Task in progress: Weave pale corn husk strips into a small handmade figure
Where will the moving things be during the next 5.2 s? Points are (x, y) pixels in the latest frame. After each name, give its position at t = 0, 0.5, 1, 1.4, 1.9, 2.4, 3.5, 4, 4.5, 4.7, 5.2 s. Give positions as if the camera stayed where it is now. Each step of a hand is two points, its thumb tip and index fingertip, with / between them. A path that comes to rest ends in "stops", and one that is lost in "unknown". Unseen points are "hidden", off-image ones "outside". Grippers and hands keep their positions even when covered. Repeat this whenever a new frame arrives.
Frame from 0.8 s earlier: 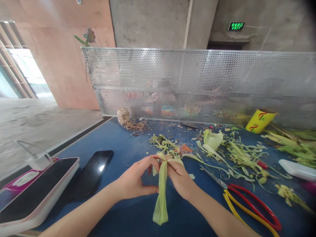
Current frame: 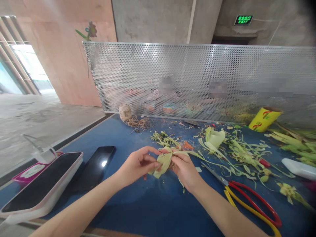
pale green corn husk braid: (166, 158) (167, 156) (164, 156) (159, 151) (159, 151) (159, 153) (157, 150) (165, 161) (176, 176) (159, 141) (153, 147)
right hand: (168, 156)/(162, 154) (167, 158)/(160, 157) (163, 158)/(155, 149) (159, 156)/(151, 145) (161, 160)/(158, 164) (163, 156)/(162, 150) (155, 183)/(151, 177) (90, 194)/(69, 215) (140, 148)/(125, 151) (179, 137)/(171, 133) (161, 168)/(152, 165)

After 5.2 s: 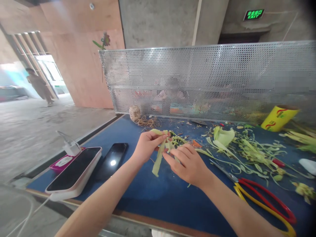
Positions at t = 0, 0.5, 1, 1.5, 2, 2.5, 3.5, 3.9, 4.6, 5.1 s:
pale green corn husk braid: (164, 141) (168, 148) (173, 144) (174, 144) (176, 143) (171, 142) (180, 152) (178, 152) (181, 155) (179, 152)
left hand: (168, 136)/(169, 135) (173, 145)/(173, 144) (172, 145)/(171, 141) (171, 142)/(172, 140) (175, 150)/(174, 142) (170, 144)/(168, 138) (181, 163)/(183, 155) (181, 156)/(180, 155) (181, 158)/(181, 154) (185, 165)/(180, 163)
right hand: (172, 159)/(164, 156) (170, 162)/(166, 162) (180, 145)/(178, 145) (178, 142)/(178, 144) (175, 145)/(176, 148) (183, 152)/(180, 144) (179, 149)/(182, 150) (178, 152)/(181, 151) (188, 157)/(181, 149) (178, 154)/(180, 158)

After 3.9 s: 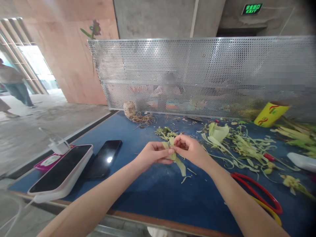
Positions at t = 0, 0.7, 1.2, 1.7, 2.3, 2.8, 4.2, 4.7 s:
pale green corn husk braid: (172, 149) (175, 152) (172, 149) (170, 151) (175, 156) stops
left hand: (175, 153)/(174, 152) (175, 155)/(175, 151) (178, 162)/(174, 160) (179, 166)/(178, 160) (179, 161)/(183, 162) (181, 162)/(183, 164) (175, 155)/(177, 155) (175, 153)/(175, 153)
right hand: (172, 149)/(175, 148) (182, 154)/(175, 145) (172, 151)/(173, 155) (169, 156)/(171, 147) (172, 144)/(174, 157) (174, 151)/(173, 138) (174, 153)/(174, 156) (177, 153)/(177, 156)

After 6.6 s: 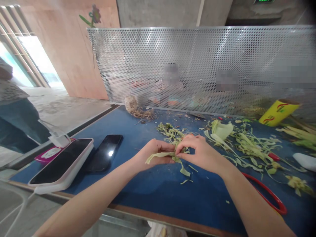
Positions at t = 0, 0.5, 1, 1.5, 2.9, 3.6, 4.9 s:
pale green corn husk braid: (175, 155) (174, 152) (175, 158) (175, 160) (169, 136) stops
left hand: (177, 165)/(182, 156) (177, 161)/(179, 158) (175, 163)/(183, 152) (174, 162)/(182, 154) (169, 140)/(170, 138) (169, 140)/(172, 136) (172, 142)/(173, 139)
right hand: (178, 155)/(177, 157) (175, 154)/(175, 156) (179, 154)/(177, 158) (178, 155)/(178, 158) (169, 148)/(175, 151) (176, 144)/(177, 151) (177, 145)/(179, 152)

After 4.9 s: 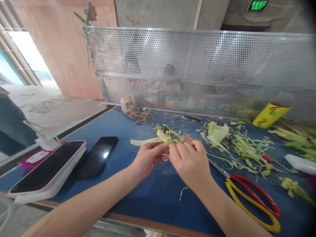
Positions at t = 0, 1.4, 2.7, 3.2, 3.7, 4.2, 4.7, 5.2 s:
pale green corn husk braid: (164, 139) (167, 143) (176, 149) (179, 141) (169, 143) (167, 142) (166, 144) (170, 143)
left hand: (169, 144)/(170, 141) (165, 138)/(170, 143) (170, 153)/(166, 131) (172, 153)/(164, 137) (173, 150)/(173, 146) (170, 145)/(167, 142) (168, 144)/(163, 138) (172, 149)/(169, 144)
right hand: (173, 148)/(176, 155) (180, 143)/(172, 139) (170, 153)/(172, 155) (178, 140)/(179, 141) (174, 153)/(172, 145) (168, 155)/(171, 141) (168, 155)/(168, 145) (181, 144)/(184, 151)

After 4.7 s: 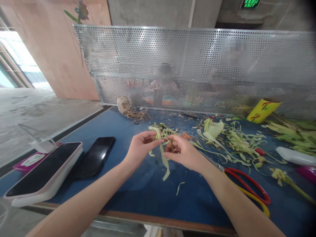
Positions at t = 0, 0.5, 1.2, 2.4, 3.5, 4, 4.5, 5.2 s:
pale green corn husk braid: (162, 142) (166, 141) (166, 144) (162, 142) (174, 139) (175, 136) (166, 139) (165, 140)
left hand: (163, 141)/(159, 136) (167, 146)/(164, 141) (164, 140)/(166, 146) (157, 134)/(156, 136) (167, 144)/(166, 151) (165, 144)/(162, 153) (163, 142)/(164, 135) (167, 146)/(165, 144)
right hand: (164, 153)/(164, 142) (176, 141)/(179, 147) (164, 148)/(166, 152) (164, 144)/(162, 151) (175, 133)/(175, 134) (179, 129)/(175, 131) (170, 139)/(166, 137) (167, 144)/(165, 129)

